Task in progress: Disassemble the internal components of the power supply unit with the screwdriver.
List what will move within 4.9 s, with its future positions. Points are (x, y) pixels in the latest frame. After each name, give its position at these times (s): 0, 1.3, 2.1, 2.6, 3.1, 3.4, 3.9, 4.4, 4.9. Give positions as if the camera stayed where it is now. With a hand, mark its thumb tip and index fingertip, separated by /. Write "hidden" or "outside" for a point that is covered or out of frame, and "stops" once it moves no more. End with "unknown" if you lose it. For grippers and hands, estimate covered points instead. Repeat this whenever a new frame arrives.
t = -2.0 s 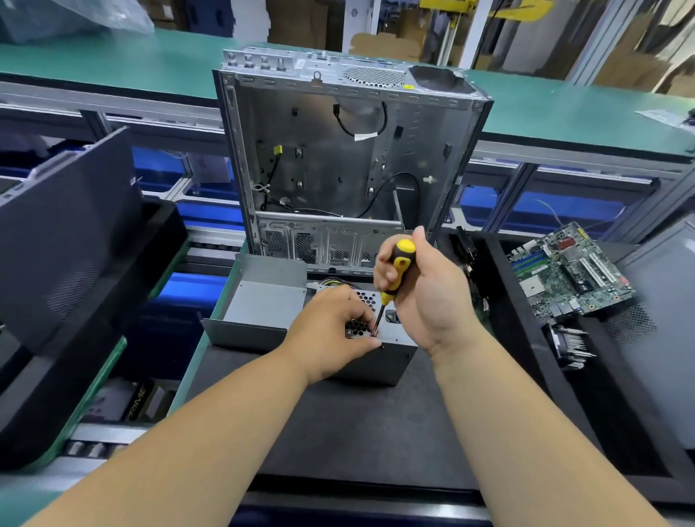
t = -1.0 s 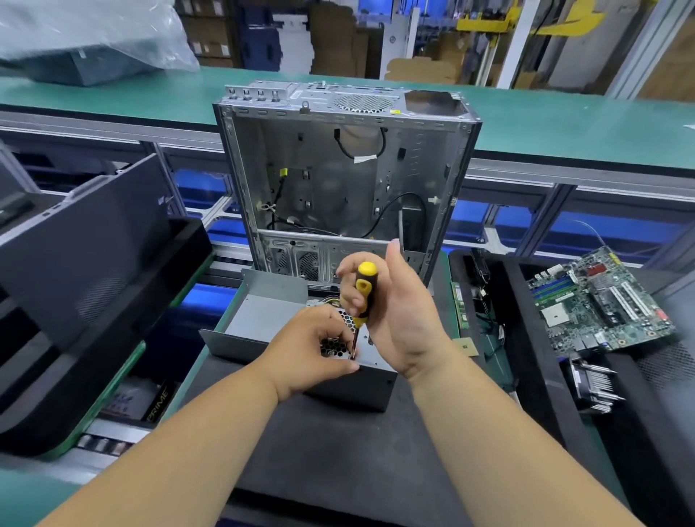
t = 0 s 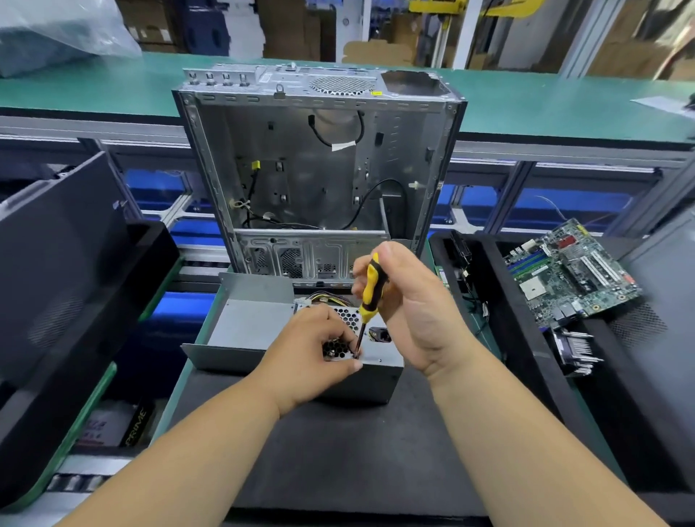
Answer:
yellow and black screwdriver: (370, 297) (386, 301) (439, 282) (490, 293) (500, 304) (493, 306) (504, 304) (450, 288) (353, 280)
small black screw: (356, 356) (351, 357) (377, 307) (431, 277) (422, 312) (417, 327) (416, 333) hidden hidden
left hand: (361, 362)/(358, 354) (363, 363)/(352, 358) (371, 309)/(373, 311) (425, 274)/(429, 279) (414, 315)/(421, 321) (411, 319)/(419, 327) (407, 316)/(414, 322) (349, 287)/(360, 294) (297, 312)/(304, 303)
right hand: (377, 250)/(365, 269) (413, 279)/(399, 257) (470, 260)/(478, 265) (531, 293)/(530, 296) (527, 315)/(524, 314) (518, 317)/(516, 319) (534, 314)/(536, 316) (479, 279)/(473, 282) (375, 261)/(367, 270)

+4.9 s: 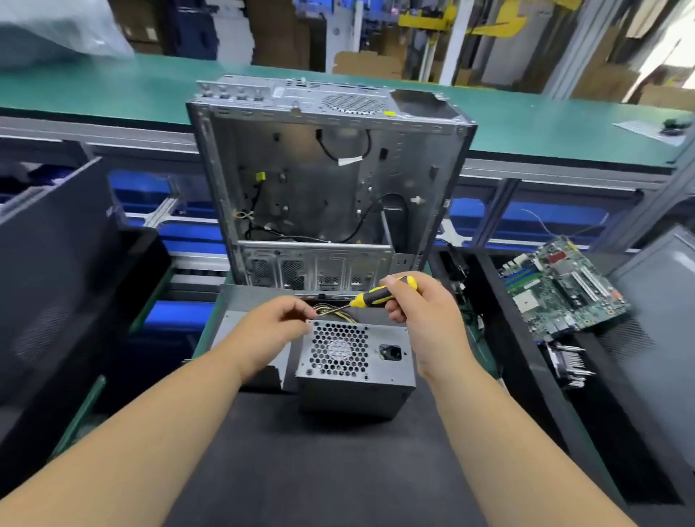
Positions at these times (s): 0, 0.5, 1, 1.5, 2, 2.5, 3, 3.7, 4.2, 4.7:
yellow and black screwdriver: (367, 298) (361, 296) (326, 276) (317, 271) (315, 272) (310, 278) (320, 277) (313, 271) (311, 272) (318, 269)
left hand: (306, 328)/(313, 319) (323, 334)/(322, 319) (322, 330)/(317, 320) (330, 330)/(315, 322) stops
right hand: (389, 279)/(381, 288) (380, 272)/(375, 285) (324, 255)/(336, 266) (319, 252)/(313, 236) (316, 239)/(318, 236) (315, 241)/(313, 258) (330, 228)/(307, 261) (326, 218)/(301, 245) (317, 224)/(312, 244) (339, 217)/(304, 242)

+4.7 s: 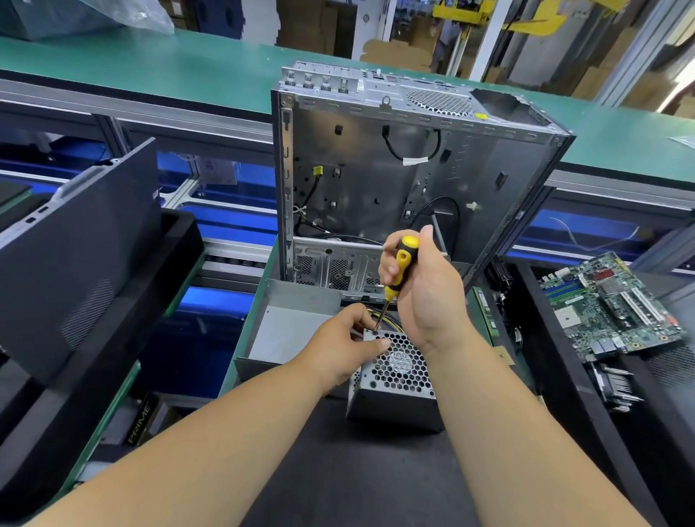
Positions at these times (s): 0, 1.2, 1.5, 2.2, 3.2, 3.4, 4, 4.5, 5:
yellow and black screwdriver: (396, 279) (395, 277) (398, 280) (395, 281) (397, 277) (395, 277) (399, 275) (407, 282) (467, 261)
small black screw: (375, 334) (376, 334) (376, 334) (376, 334) (376, 333) (375, 333) (376, 332) (376, 328) (391, 297)
left hand: (389, 339)/(373, 333) (388, 338)/(373, 332) (388, 339)/(375, 332) (388, 339)/(375, 332) (387, 339)/(374, 332) (388, 340)/(374, 331) (391, 336)/(376, 331) (384, 326)/(379, 326) (397, 301)/(400, 305)
right hand: (423, 225)/(384, 249) (409, 228)/(390, 246) (429, 226)/(382, 244) (421, 227)/(375, 250) (422, 224)/(380, 249) (418, 222)/(392, 245) (421, 226)/(387, 248) (402, 236)/(392, 254) (489, 226)/(475, 232)

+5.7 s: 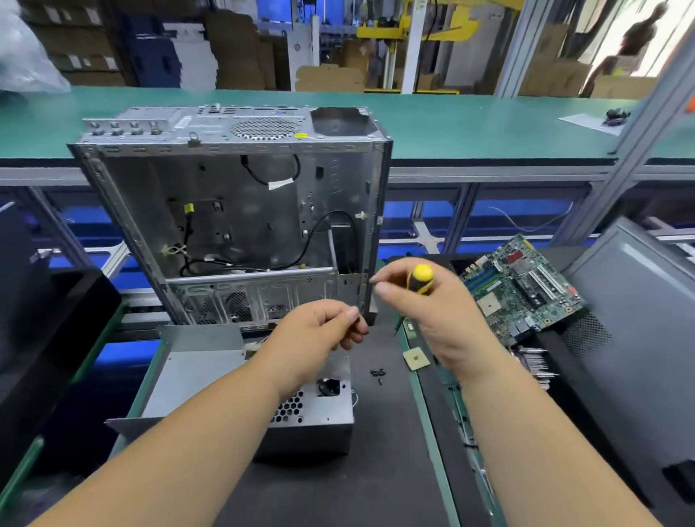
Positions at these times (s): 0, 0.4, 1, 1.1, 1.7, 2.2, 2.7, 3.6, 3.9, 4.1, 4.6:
yellow and black screwdriver: (414, 291) (419, 316) (393, 359) (390, 362) (397, 310) (295, 341) (222, 380) (200, 383) (193, 383) (206, 381) (204, 381)
left hand: (353, 309)/(367, 329) (387, 307)/(390, 335) (347, 328)/(360, 334) (343, 334)/(356, 337) (298, 363)/(314, 349) (261, 438)/(256, 395) (242, 434)/(230, 419) (244, 429)/(222, 423) stops
right hand: (377, 292)/(376, 285) (383, 332)/(388, 320) (388, 374)/(392, 366) (386, 377)/(390, 368) (383, 314)/(380, 314) (296, 321)/(286, 317) (215, 366)/(212, 360) (220, 326)/(199, 348) (207, 328)/(199, 351) (222, 327)/(209, 345) (225, 313)/(201, 345)

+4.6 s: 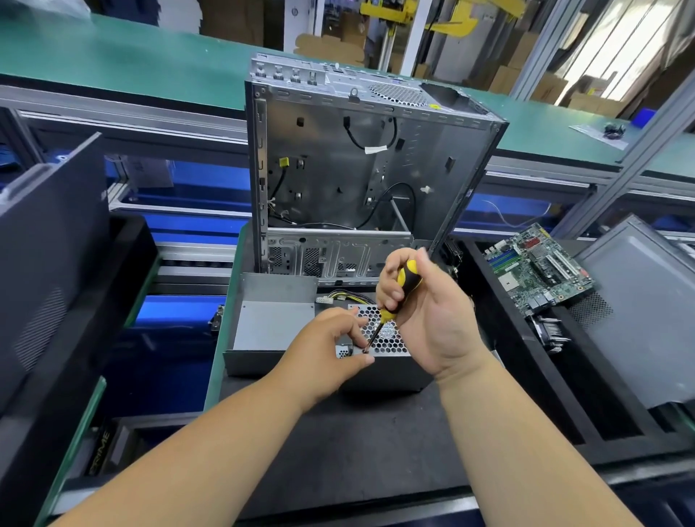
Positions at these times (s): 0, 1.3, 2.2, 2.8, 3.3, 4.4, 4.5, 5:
left hand: (370, 358)/(362, 351) (374, 355)/(370, 328) (361, 333)/(350, 328) (361, 334)/(350, 326) (361, 335)/(351, 327) (362, 336)/(351, 334) stops
right hand: (414, 249)/(391, 273) (410, 251)/(390, 279) (412, 245)/(386, 269) (398, 243)/(377, 265) (398, 251)/(392, 271) (395, 255)/(374, 274) (399, 250)/(371, 280) (400, 259)/(392, 277)

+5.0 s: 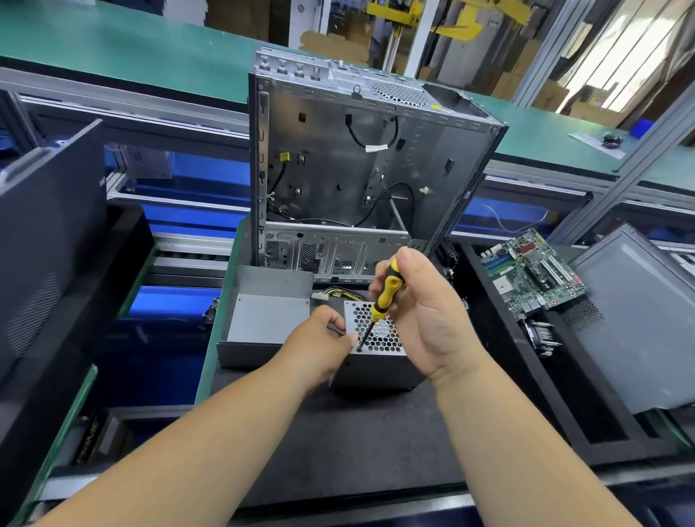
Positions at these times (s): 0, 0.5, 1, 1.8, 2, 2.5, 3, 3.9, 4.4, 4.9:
yellow and black screwdriver: (383, 301) (391, 306) (385, 299) (377, 292) (378, 293) (379, 293) (380, 293) (387, 291) (405, 277) (512, 253)
small black screw: (359, 349) (358, 349) (358, 347) (359, 343) (359, 343) (359, 343) (359, 343) (375, 344) (361, 330) (424, 302)
left hand: (356, 332)/(344, 330) (356, 330)/(344, 328) (362, 357)/(360, 342) (363, 349)/(359, 345) (362, 349)/(359, 347) (362, 350)/(359, 345) (363, 349)/(359, 344) (363, 349)/(362, 343) (365, 333)/(359, 333) (419, 284)/(438, 281)
right hand: (396, 255)/(388, 273) (425, 244)/(383, 287) (400, 246)/(387, 275) (387, 244)/(373, 266) (396, 238)/(367, 269) (398, 239)/(379, 262) (394, 240)/(375, 262) (400, 240)/(379, 261) (431, 215)/(401, 248) (499, 228)/(495, 229)

